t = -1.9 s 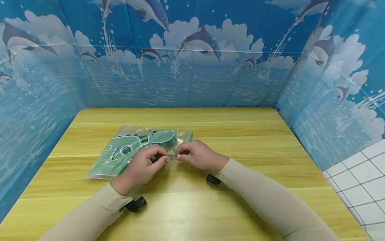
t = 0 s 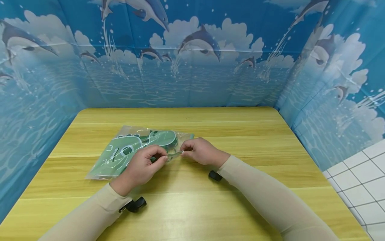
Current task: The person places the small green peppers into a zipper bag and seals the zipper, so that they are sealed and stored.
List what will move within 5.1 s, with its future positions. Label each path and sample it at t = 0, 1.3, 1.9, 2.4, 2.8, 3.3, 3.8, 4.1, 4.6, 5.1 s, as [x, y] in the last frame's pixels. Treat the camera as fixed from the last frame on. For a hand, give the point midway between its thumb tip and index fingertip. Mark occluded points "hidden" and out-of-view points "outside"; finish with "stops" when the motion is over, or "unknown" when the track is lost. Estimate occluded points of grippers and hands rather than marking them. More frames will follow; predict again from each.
right hand: [187, 155] [190, 152] [191, 151] stops

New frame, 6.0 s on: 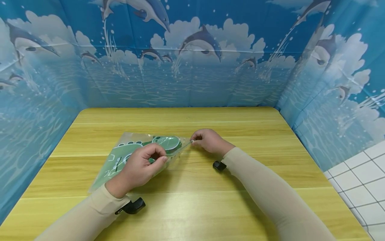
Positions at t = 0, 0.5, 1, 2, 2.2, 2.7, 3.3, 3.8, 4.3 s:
right hand: [197, 143] [197, 143] [197, 143] [199, 141] [200, 140] [200, 140] [201, 140] [201, 138] [202, 136]

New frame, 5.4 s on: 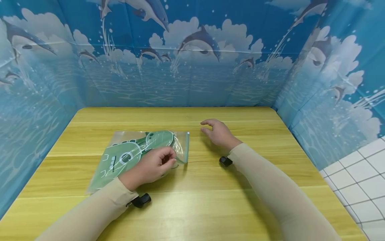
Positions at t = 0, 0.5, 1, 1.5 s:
left hand: [181, 162] [186, 166] [191, 172] [194, 176]
right hand: [206, 127] [210, 125] [213, 124] [216, 124]

